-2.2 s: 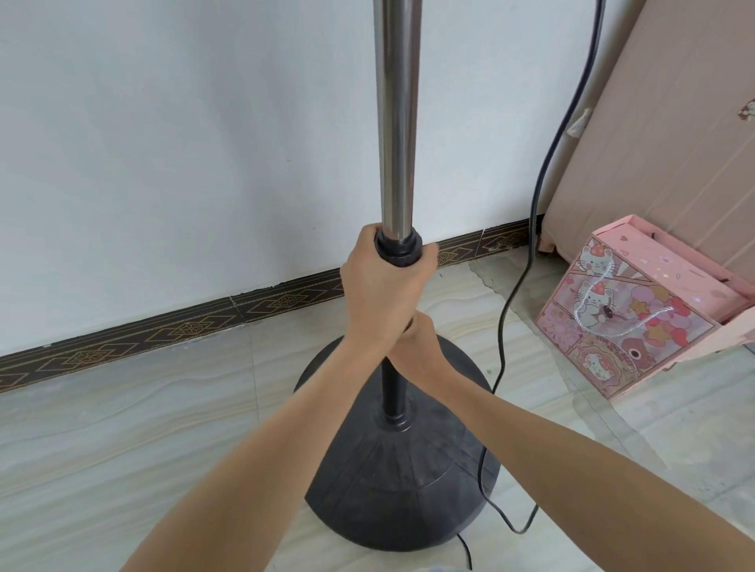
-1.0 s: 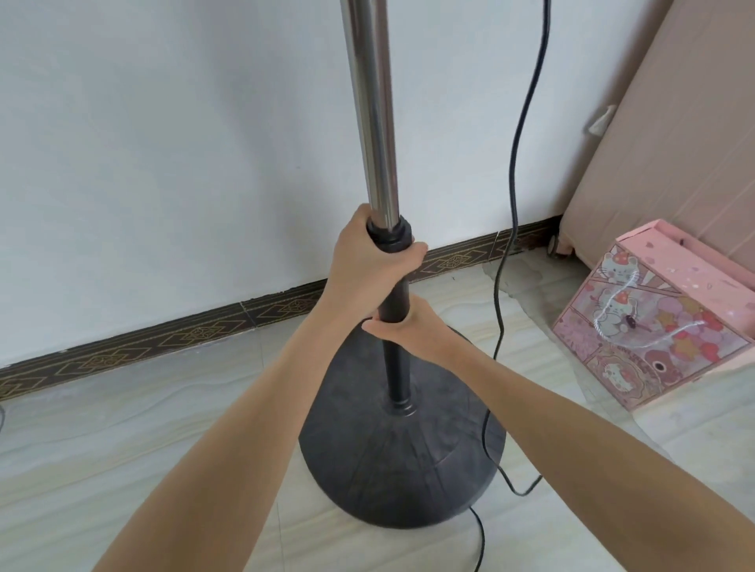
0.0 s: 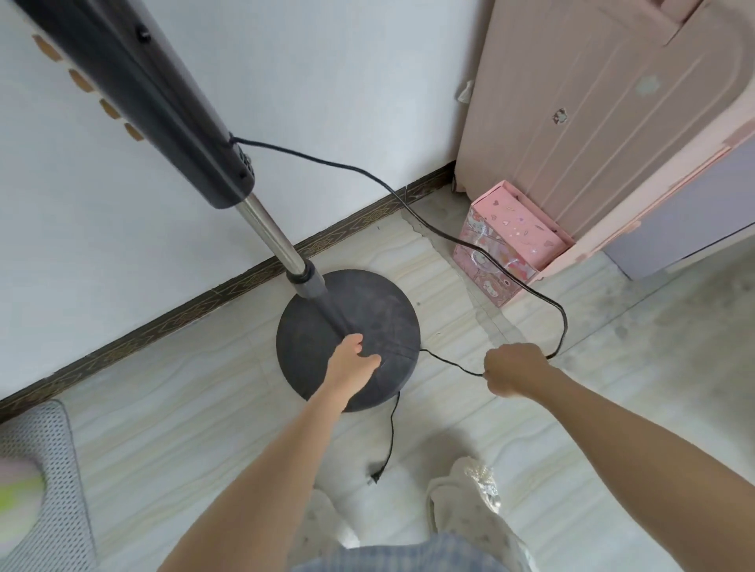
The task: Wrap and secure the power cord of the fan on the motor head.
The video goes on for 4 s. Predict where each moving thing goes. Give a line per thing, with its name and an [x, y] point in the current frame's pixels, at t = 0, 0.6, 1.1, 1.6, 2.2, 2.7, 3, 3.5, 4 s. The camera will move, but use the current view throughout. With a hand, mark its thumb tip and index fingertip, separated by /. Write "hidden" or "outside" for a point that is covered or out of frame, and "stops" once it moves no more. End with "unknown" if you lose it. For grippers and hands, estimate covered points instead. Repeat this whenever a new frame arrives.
black power cord: [519, 283] [711, 201] hidden hidden hidden hidden hidden hidden hidden
left hand: [377, 357]/[359, 335] [477, 406]/[498, 428] [360, 478]/[421, 469] unknown
right hand: [493, 370]/[497, 376] [564, 340]/[552, 356] [622, 319]/[623, 375] unknown

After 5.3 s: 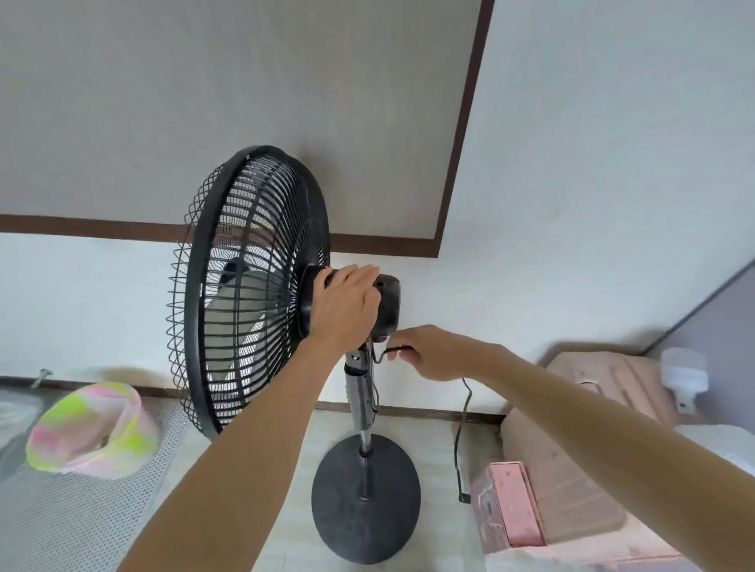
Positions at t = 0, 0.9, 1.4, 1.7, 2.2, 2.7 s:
black power cord: [392, 349] [381, 247] [398, 308] [399, 320] [409, 342] [386, 365]
left hand: [368, 283]/[376, 266] [382, 302]/[378, 270] [373, 298]/[376, 276] [367, 292]/[369, 272] [371, 287]/[369, 271] [381, 282]/[375, 270]
right hand: [399, 347]/[390, 357] [392, 231]/[386, 223] [390, 293]/[382, 302] [410, 352]/[402, 330] [440, 418]/[431, 399] [418, 378]/[402, 386]

